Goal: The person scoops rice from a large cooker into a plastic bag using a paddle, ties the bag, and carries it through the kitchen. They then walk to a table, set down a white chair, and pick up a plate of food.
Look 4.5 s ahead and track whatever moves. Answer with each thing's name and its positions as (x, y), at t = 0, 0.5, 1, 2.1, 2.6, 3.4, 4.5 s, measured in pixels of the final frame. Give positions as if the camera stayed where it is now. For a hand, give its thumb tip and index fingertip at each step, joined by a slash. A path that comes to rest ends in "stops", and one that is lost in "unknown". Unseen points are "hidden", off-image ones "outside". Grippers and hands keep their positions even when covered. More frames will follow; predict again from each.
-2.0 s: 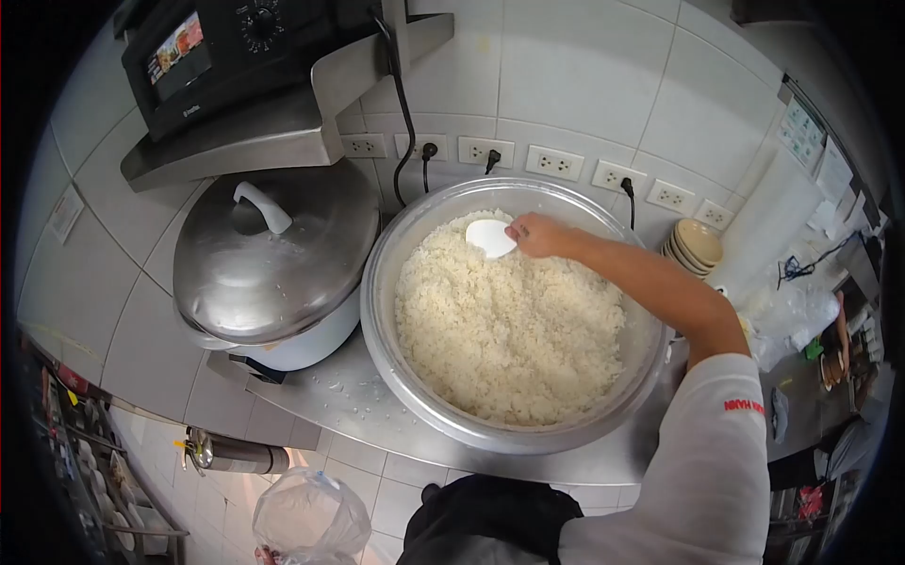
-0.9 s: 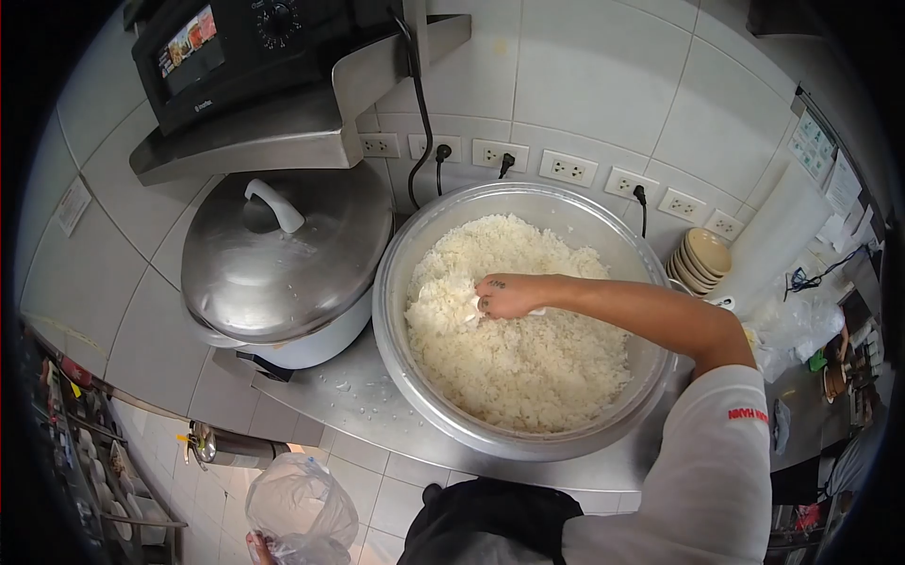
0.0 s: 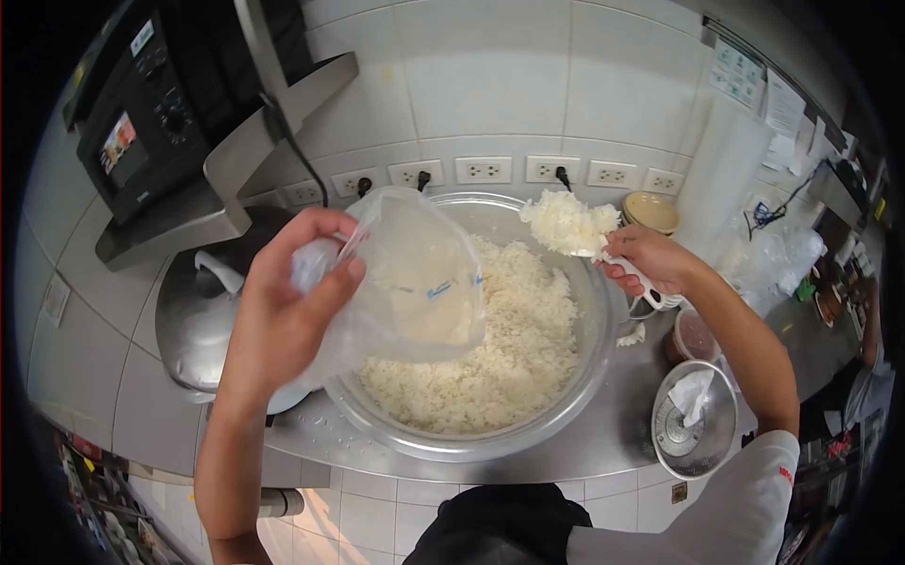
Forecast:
white rice paddle: (594, 253) (536, 273) (420, 219) (455, 350) (448, 384) (483, 283) (458, 208)
clear plastic bag: (396, 285) (427, 264) (390, 257) (369, 260) (358, 264) (382, 276) (375, 256)
left hand: (361, 260)/(360, 236) (436, 203)/(425, 201) (375, 175)/(373, 178) (343, 181)/(347, 185) (344, 200)/(340, 199) (400, 211)/(393, 205) (338, 202)/(334, 195)
right hand: (609, 250)/(604, 262) (552, 267)/(547, 276) (466, 224)/(458, 220) (464, 342)/(481, 349) (457, 383)/(473, 381) (482, 266)/(483, 290) (454, 232)/(468, 236)

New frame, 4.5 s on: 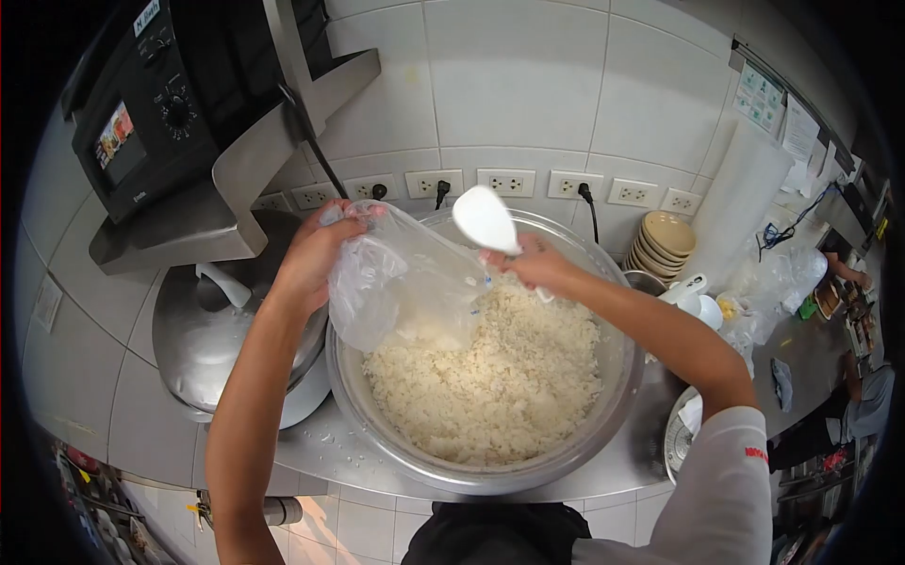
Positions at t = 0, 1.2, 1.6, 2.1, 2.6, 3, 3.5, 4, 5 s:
white rice paddle: (491, 227) (523, 355) (511, 385) (494, 403) (493, 413) (560, 368) (482, 245) (557, 224) (460, 364)
clear plastic bag: (403, 278) (412, 273) (408, 275) (402, 274) (401, 277) (410, 275) (410, 284) (408, 258) (402, 251)
left hand: (366, 218)/(361, 210) (366, 197)/(370, 196) (363, 200)/(369, 200) (363, 205)/(365, 201) (366, 213)/(364, 207) (382, 232)/(383, 204) (411, 240)/(410, 201) (366, 206)/(370, 168) (363, 195)/(363, 160)
right hand: (487, 254)/(499, 257) (555, 342)/(552, 341) (536, 372)/(553, 374) (498, 401)/(524, 397) (502, 412)/(523, 406) (574, 350)/(591, 362) (501, 245)/(506, 258) (602, 227)/(595, 220) (468, 359)/(484, 367)

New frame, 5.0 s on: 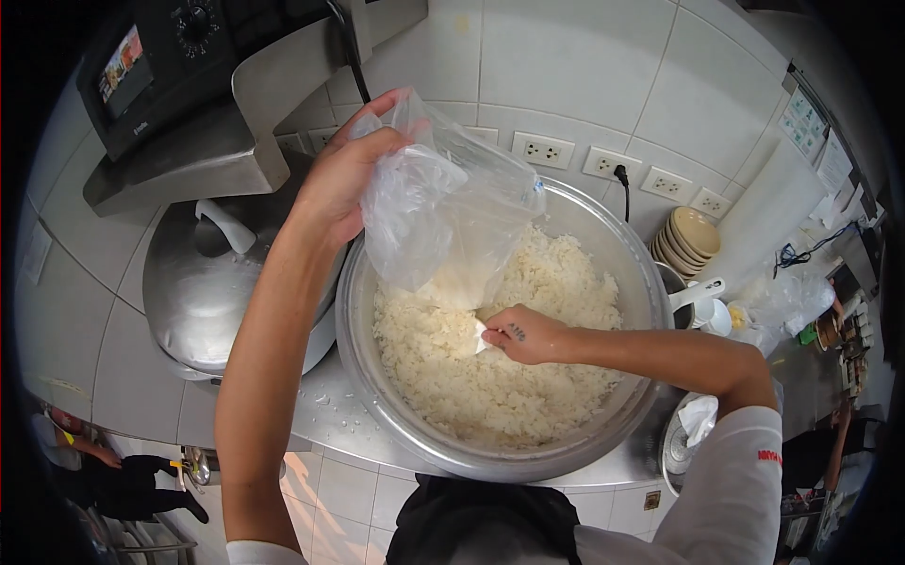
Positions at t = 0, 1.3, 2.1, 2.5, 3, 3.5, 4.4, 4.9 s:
white rice paddle: (481, 336) (489, 209) (528, 331) (490, 375) (508, 388) (622, 245) (589, 290) (528, 385)
clear plastic bag: (445, 205) (464, 225) (458, 208) (451, 207) (449, 209) (453, 215) (444, 204) (437, 210)
left hand: (411, 133)/(411, 97) (453, 164)/(459, 111) (424, 142)/(425, 94) (423, 147)/(421, 97) (415, 156)/(421, 103) (431, 168)/(443, 104) (408, 138)/(420, 87) (410, 144)/(415, 98)
right hand: (491, 332)/(506, 342) (544, 225)/(528, 208) (555, 326)/(559, 325) (506, 371)/(518, 370) (516, 384)/(538, 381) (650, 240)/(653, 261) (627, 275)/(625, 265) (552, 379)/(563, 377)

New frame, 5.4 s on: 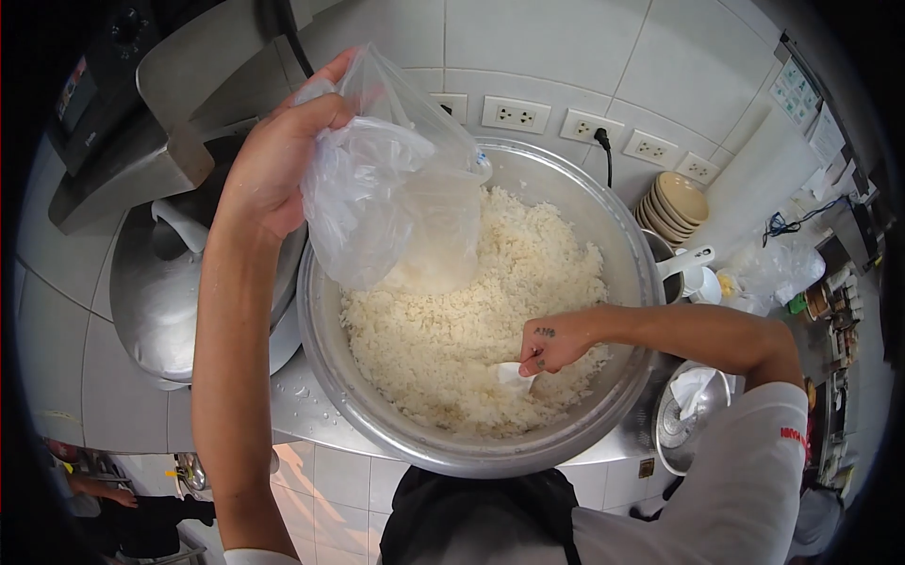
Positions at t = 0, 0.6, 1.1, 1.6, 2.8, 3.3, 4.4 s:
white rice paddle: (515, 376) (490, 382) (582, 275) (472, 198) (478, 119) (557, 102) (531, 365)
clear plastic bag: (396, 177) (390, 181) (399, 180) (393, 195) (400, 179) (405, 174) (389, 183)
left hand: (352, 109)/(368, 61) (348, 117)/(368, 64) (355, 124)/(376, 58) (394, 130)/(419, 62) (353, 96)/(374, 50) (325, 83)/(360, 64) (319, 95)/(352, 80)
right hand: (527, 369)/(553, 365) (519, 377)/(521, 375) (631, 263)/(630, 276) (478, 187)/(492, 205) (473, 166)/(493, 168) (576, 119)/(575, 139) (545, 356)/(564, 347)

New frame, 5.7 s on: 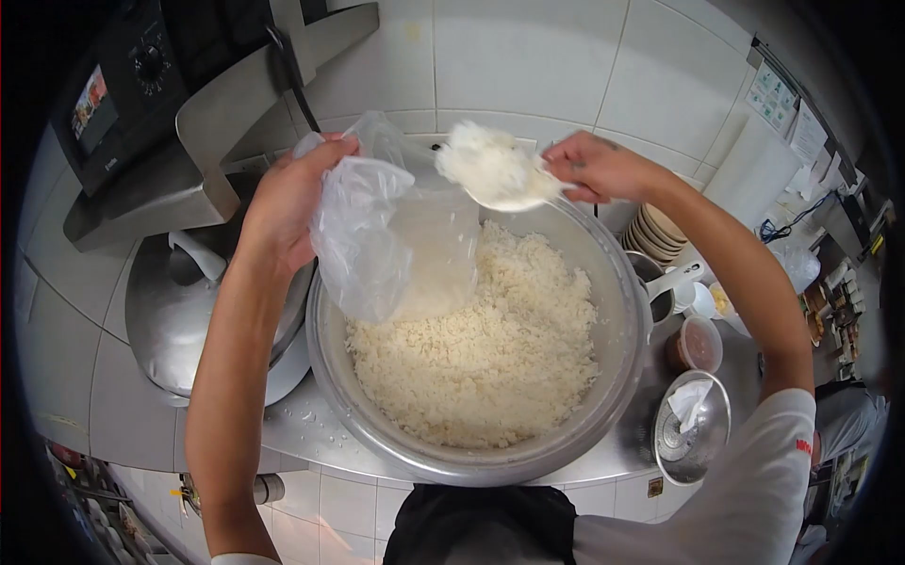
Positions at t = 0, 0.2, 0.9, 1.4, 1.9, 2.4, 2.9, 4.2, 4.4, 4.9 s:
white rice paddle: (520, 194) (461, 190) (477, 130) (483, 158) (495, 114) (537, 257) (504, 251) (471, 329) (476, 347) (501, 358)
clear plastic bag: (393, 229) (389, 232) (402, 230) (392, 227) (408, 213) stops
left hand: (351, 135)/(358, 141) (353, 137)/(354, 140) (365, 127)/(370, 130) (339, 131)/(344, 133) (315, 123)/(320, 125) (321, 120)/(327, 119) (320, 119)/(327, 116) (329, 119)/(334, 116) stops
right hand: (546, 171)/(553, 187) (485, 164)/(487, 179) (457, 182)/(462, 177) (481, 182)/(503, 199) (509, 146)/(514, 162) (567, 254)/(563, 242) (527, 256)/(534, 255) (508, 329)/(512, 322) (522, 339)/(536, 340) (510, 343)/(524, 341)

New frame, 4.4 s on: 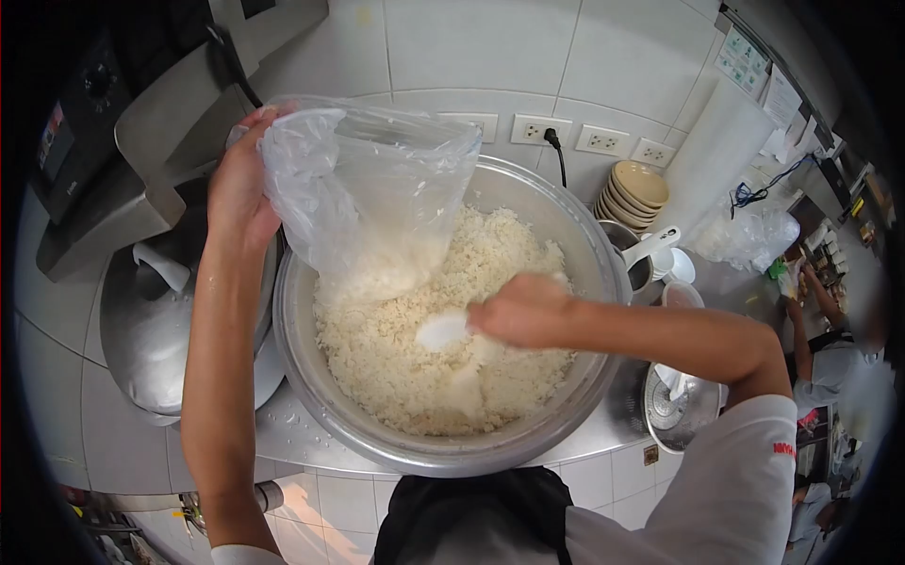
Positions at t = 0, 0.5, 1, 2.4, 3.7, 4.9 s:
white rice paddle: (448, 331) (476, 340) (473, 387) (398, 147) (405, 354) (433, 163)
clear plastic bag: (368, 198) (365, 199) (352, 203) (358, 207) (359, 203) (353, 216)
left hand: (272, 106)/(278, 102) (273, 112)/(280, 108) (264, 125)/(268, 122) (289, 104)/(293, 107) (301, 108)/(303, 109) (332, 112)/(330, 118)
right hand: (495, 318)/(510, 318) (484, 324)/(499, 320) (483, 376)/(500, 371) (453, 137)/(457, 137) (398, 341)/(428, 350) (447, 149)/(444, 183)

